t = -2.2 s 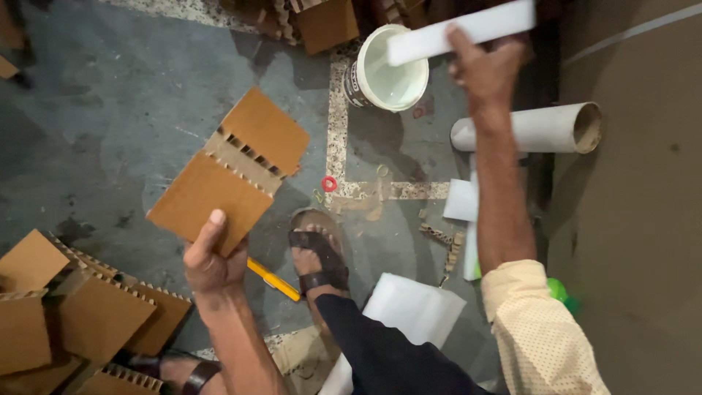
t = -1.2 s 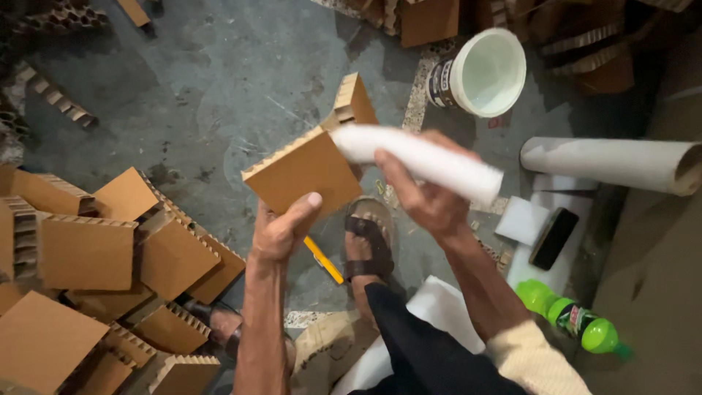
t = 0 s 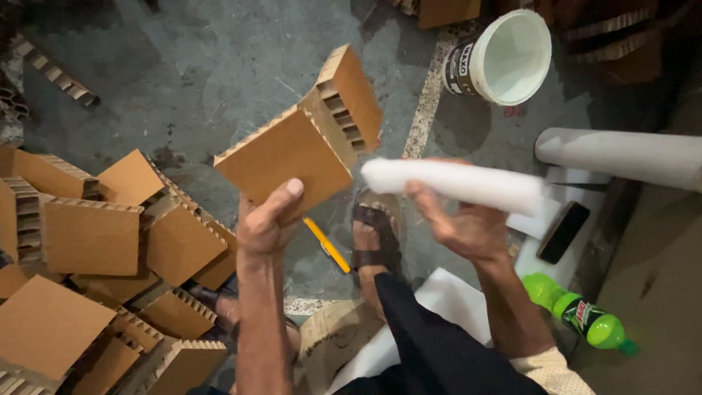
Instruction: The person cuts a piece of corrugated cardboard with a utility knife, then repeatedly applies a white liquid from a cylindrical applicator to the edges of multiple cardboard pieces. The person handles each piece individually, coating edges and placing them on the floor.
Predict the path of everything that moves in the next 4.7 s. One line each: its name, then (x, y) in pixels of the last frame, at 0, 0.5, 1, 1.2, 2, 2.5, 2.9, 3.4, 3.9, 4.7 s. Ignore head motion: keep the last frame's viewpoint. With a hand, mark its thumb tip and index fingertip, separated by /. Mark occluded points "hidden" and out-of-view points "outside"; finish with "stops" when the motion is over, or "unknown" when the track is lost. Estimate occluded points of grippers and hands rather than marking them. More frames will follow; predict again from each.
white foam strip applicator: (454, 183) (421, 211) (420, 205) (454, 202) (544, 157) (528, 57) (546, 49) (560, 73) (547, 114) (422, 157)
folded honeycomb cardboard piece: (304, 143) (319, 150) (314, 150) (317, 146) (309, 55) stops
folded honeycomb cardboard piece: (159, 216) (159, 216) (159, 216) (159, 216) (159, 216) (159, 216) (159, 216) (160, 214) (258, 201) (326, 205)
left hand: (292, 184)/(294, 163) (331, 182)/(330, 159) (328, 179)/(328, 162) (327, 178)/(326, 160) (247, 127)/(142, 101) (161, 217)/(119, 202) (163, 208)/(108, 178) (155, 186)/(114, 141) (272, 198)/(257, 125) (311, 233)/(276, 226)
right hand: (412, 188)/(423, 167) (381, 182)/(392, 168) (377, 188)/(403, 169) (390, 187)/(403, 174) (490, 141)/(512, 140) (498, 73)/(519, 54) (505, 75)/(523, 57) (548, 84)/(563, 75) (525, 127)/(515, 131) (416, 170)/(412, 179)

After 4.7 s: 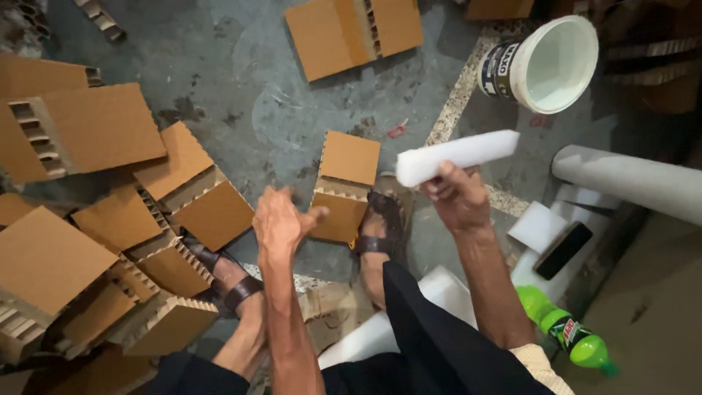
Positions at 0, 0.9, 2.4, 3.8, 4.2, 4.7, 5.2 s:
white foam strip applicator: (457, 155) (411, 186) (389, 195) (501, 199) (603, 139) (599, 80) (586, 69)
folded honeycomb cardboard piece: (344, 187) (326, 173) (313, 177) (165, 28) outside stops
folded honeycomb cardboard piece: (79, 132) (79, 132) (79, 132) (79, 132) (79, 132) (34, 122) hidden
left hand: (325, 212)/(291, 199) (319, 209)/(321, 184) (318, 205)/(318, 182) (156, 53)/(170, 56) (171, 157)/(96, 153) (118, 128)/(22, 162) (103, 172)/(70, 144)
right hand: (449, 167)/(443, 175) (377, 181)/(387, 165) (347, 174)/(352, 155) (457, 193)/(462, 189) (579, 142)/(588, 140) (588, 95)/(595, 91) (554, 80)/(574, 63)

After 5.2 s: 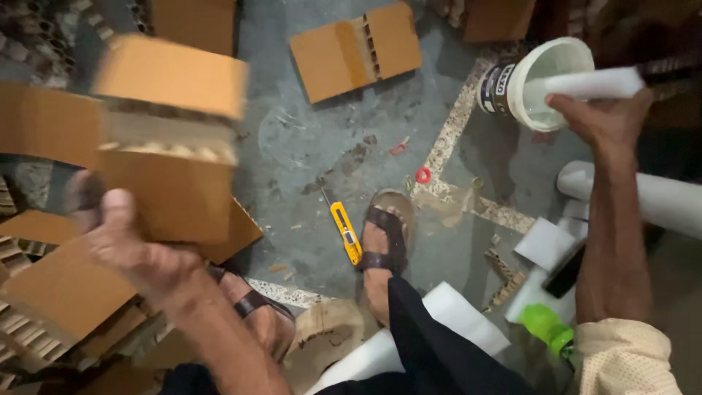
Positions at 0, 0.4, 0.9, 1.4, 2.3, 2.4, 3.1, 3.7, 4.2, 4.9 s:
white foam strip applicator: (587, 84) (572, 82) (631, 91) (559, 166) (503, 208) (540, 228) (441, 185) (456, 183) (466, 225) (581, 93)
folded honeycomb cardboard piece: (170, 137) (306, 159) (325, 158) (386, 144) (383, 151) (369, 157) (362, 170) (363, 176) (329, 57) (299, 17)
left hand: (126, 198)/(98, 174) (258, 180)/(270, 156) (304, 181)/(309, 151) (356, 181)/(362, 155) (345, 198)/(353, 174) (347, 192)/(354, 169) (367, 196)/(371, 177) (358, 197)/(362, 174) (309, 84)/(295, 76) (219, 210)/(141, 214)
right hand: (554, 97)/(574, 80) (543, 100)/(570, 83) (596, 111)/(599, 111) (515, 174)/(524, 163) (462, 203)/(474, 190) (472, 209)/(483, 196) (409, 159)/(417, 142) (423, 175)/(436, 160) (431, 224)/(443, 216) (557, 103)/(578, 89)

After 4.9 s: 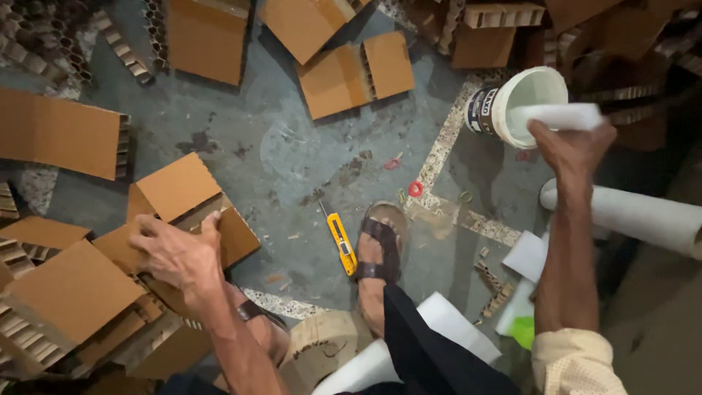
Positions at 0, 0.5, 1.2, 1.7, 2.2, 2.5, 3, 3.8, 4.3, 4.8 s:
white foam strip applicator: (555, 117) (604, 117) (475, 202) (422, 206) (426, 218) (462, 253) (400, 240) (416, 229) (455, 229) (595, 125)
folded honeycomb cardboard piece: (197, 211) (194, 213) (320, 180) (343, 191) (323, 196) (306, 188) (322, 193) (312, 203) (254, 181) (249, 153)
left hand: (217, 219)/(140, 220) (254, 229)/(169, 236) (288, 212)/(270, 189) (329, 239)/(332, 207) (305, 246)/(314, 211) (296, 228)/(299, 202) (326, 228)/(329, 207) (318, 232)/(318, 214) (232, 219)/(182, 204) (147, 152)/(41, 135)
right hand: (534, 125)/(552, 114) (563, 122)/(589, 118) (452, 210)/(455, 196) (384, 195)/(394, 181) (394, 211)/(400, 198) (411, 231)/(418, 216) (368, 214)/(366, 196) (365, 210)/(367, 194) (410, 226)/(420, 213) (554, 132)/(583, 121)

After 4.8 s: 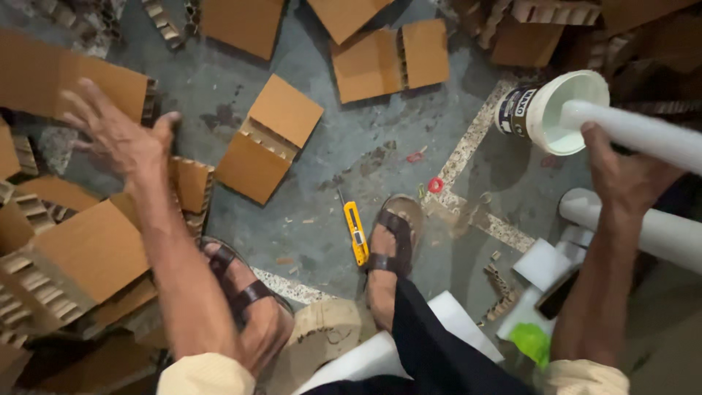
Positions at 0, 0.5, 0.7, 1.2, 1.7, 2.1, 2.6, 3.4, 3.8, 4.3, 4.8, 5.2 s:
white foam strip applicator: (634, 132) (606, 99) (580, 95) (620, 103) (540, 182) (490, 140) (488, 159) (474, 194) (455, 233) (453, 180) (483, 180) (459, 217)
large folded honeycomb cardboard piece: (66, 79) (117, 78) (230, 92) (320, 124) (356, 129) (340, 147) (340, 150) (340, 149) (340, 139) (356, 155) (361, 154) (274, 125)
left hand: (170, 117)/(68, 88) (85, 160)/(62, 126) (183, 168)/(181, 124) (282, 176)/(287, 137) (327, 180)/(326, 173) (332, 198)/(334, 174) (328, 204)/(333, 180) (319, 200)/(319, 191) (347, 187)/(346, 158) (368, 198)/(368, 173) (362, 193)/(361, 169) (278, 181)/(267, 151)
right hand: (588, 135)/(621, 127) (577, 110)/(594, 103) (552, 104)/(572, 90) (601, 122)/(608, 118) (504, 175)/(505, 168) (434, 143)/(444, 137) (427, 168)/(436, 154) (432, 197)/(442, 178) (418, 201)/(430, 192) (417, 156)/(428, 139) (434, 165)/(448, 149) (420, 210)/(430, 199)

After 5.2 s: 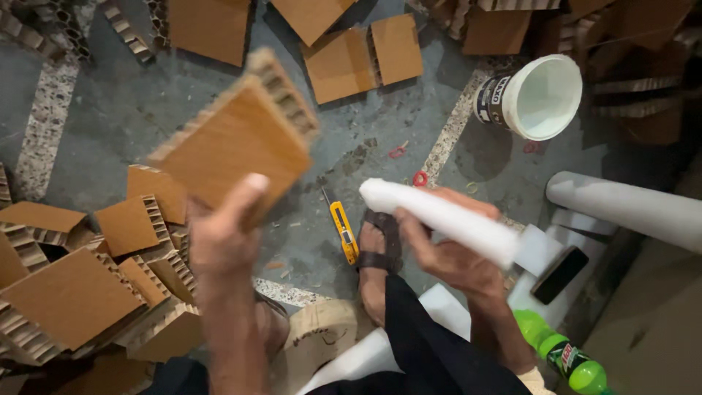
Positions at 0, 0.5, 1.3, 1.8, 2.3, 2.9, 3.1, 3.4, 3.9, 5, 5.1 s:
white foam strip applicator: (441, 217) (556, 172) (582, 79) (566, 96) (567, 90) (620, 91) (619, 86) (608, 88) (529, 193) (472, 213) (481, 187)
large folded honeycomb cardboard piece: (239, 137) (197, 85) stops
folded honeycomb cardboard piece: (145, 248) (150, 243) (142, 125) (232, 92) (230, 86) (207, 183) (306, 158) (368, 153) (372, 182) (361, 173) (364, 182)
left hand: (256, 192)/(241, 163) (189, 219)/(103, 210) (80, 187)/(5, 189) (150, 115)/(121, 132) (201, 94)/(199, 114) (165, 158)/(213, 132) (260, 160)/(290, 142) (369, 197)/(349, 140) (343, 179)/(338, 161) (342, 209)/(348, 181) (349, 210)/(352, 190)
right hand: (402, 212)/(411, 200) (514, 163)/(533, 156) (563, 101)/(584, 89) (540, 108)/(563, 97) (546, 110)/(569, 100) (591, 100)/(614, 90) (591, 98)/(602, 95) (590, 108)/(587, 110) (501, 198)/(513, 186) (435, 204)/(448, 197) (437, 177)/(454, 173)

